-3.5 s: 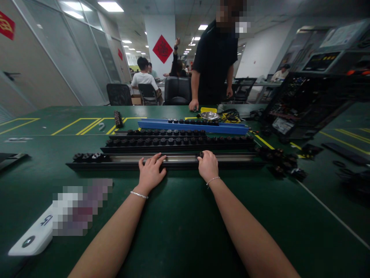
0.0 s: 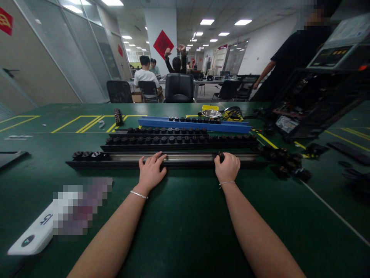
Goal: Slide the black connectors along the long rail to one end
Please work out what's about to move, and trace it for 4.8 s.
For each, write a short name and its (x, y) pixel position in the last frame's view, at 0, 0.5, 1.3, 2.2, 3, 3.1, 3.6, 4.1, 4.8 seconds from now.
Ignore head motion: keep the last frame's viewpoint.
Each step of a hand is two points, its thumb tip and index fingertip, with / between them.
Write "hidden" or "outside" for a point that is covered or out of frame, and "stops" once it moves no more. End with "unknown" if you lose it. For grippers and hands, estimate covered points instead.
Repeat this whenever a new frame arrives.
black connector: (221, 157) (224, 157) (228, 157) (232, 156) (237, 156) (237, 156) (242, 156) (245, 157) (249, 156)
right hand: (218, 157)/(220, 156) (221, 157)/(223, 155) (226, 156)/(227, 155) (230, 157)/(231, 155) (234, 156)/(235, 155) (235, 157)/(235, 155) (239, 156)/(240, 155) (242, 157)/(243, 156) (246, 157)/(246, 157)

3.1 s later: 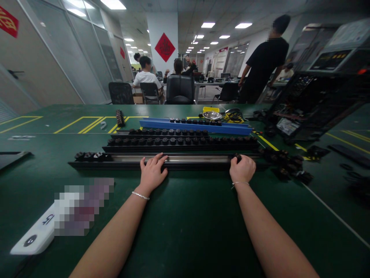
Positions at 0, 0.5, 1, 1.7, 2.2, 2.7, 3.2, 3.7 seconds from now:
black connector: (238, 158) (243, 158) (246, 159) (250, 158) (255, 159) (258, 159) (264, 159) (268, 160)
right hand: (236, 158)/(236, 157) (240, 158)/(241, 157) (243, 159)/(244, 158) (247, 159)/(247, 159) (252, 160)/(252, 159) (255, 159)/(255, 159) (260, 160)/(261, 159) (264, 160)/(263, 158)

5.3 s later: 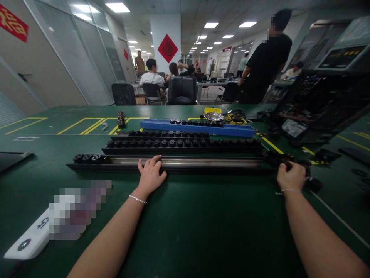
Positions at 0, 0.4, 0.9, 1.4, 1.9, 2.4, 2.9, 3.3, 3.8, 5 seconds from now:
black connector: (106, 160) (106, 160) (102, 159) (98, 159) (102, 159) (103, 159) (106, 159) (108, 158) (111, 158) (120, 159)
left hand: (164, 171)/(163, 169) (163, 171)/(163, 167) (120, 152)/(113, 148) (105, 157)/(97, 158) (108, 158)/(101, 161) (109, 158)/(103, 161) (112, 158)/(105, 162) (114, 157)/(107, 160) (117, 157)/(110, 159) (126, 157)/(119, 159)

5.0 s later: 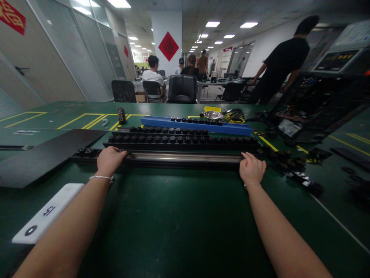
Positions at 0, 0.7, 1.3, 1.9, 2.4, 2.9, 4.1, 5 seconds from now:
black connector: (122, 153) (130, 153) (134, 153) (138, 152) (140, 153) (143, 153) (149, 153) (154, 153)
left hand: (127, 152)/(121, 154) (134, 152)/(129, 154) (138, 152)/(132, 154) (142, 152)/(135, 153) (144, 152)/(137, 153) (147, 152)/(140, 152) (152, 152)/(145, 153) (158, 153)/(151, 153)

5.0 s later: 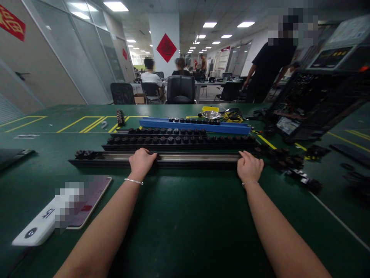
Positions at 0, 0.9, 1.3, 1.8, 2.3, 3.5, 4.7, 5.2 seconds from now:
black connector: (152, 154) (156, 154) (159, 154) (162, 154) (163, 154) (171, 155) (178, 154) (179, 155)
left hand: (156, 153)/(149, 154) (159, 154)/(153, 153) (162, 154)/(156, 154) (164, 154)/(158, 153) (167, 154)/(160, 153) (174, 154)/(168, 154) (181, 154)/(175, 154) (183, 155)/(176, 154)

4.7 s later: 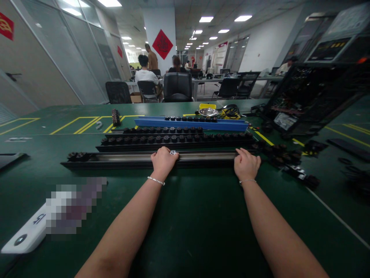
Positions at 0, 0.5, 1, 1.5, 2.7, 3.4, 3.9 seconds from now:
black connector: (173, 154) (175, 154) (175, 156) (177, 156) (181, 155) stops
left hand: (176, 153)/(170, 153) (179, 154)/(171, 153) (176, 165)/(171, 153) (173, 164)/(172, 154) (176, 164)/(173, 155) (176, 165)/(174, 157) (177, 165)/(173, 160)
right hand: (239, 157)/(235, 150) (239, 156)/(236, 150) (197, 157)/(197, 150) (174, 156)/(178, 152) (178, 156)/(182, 152) stops

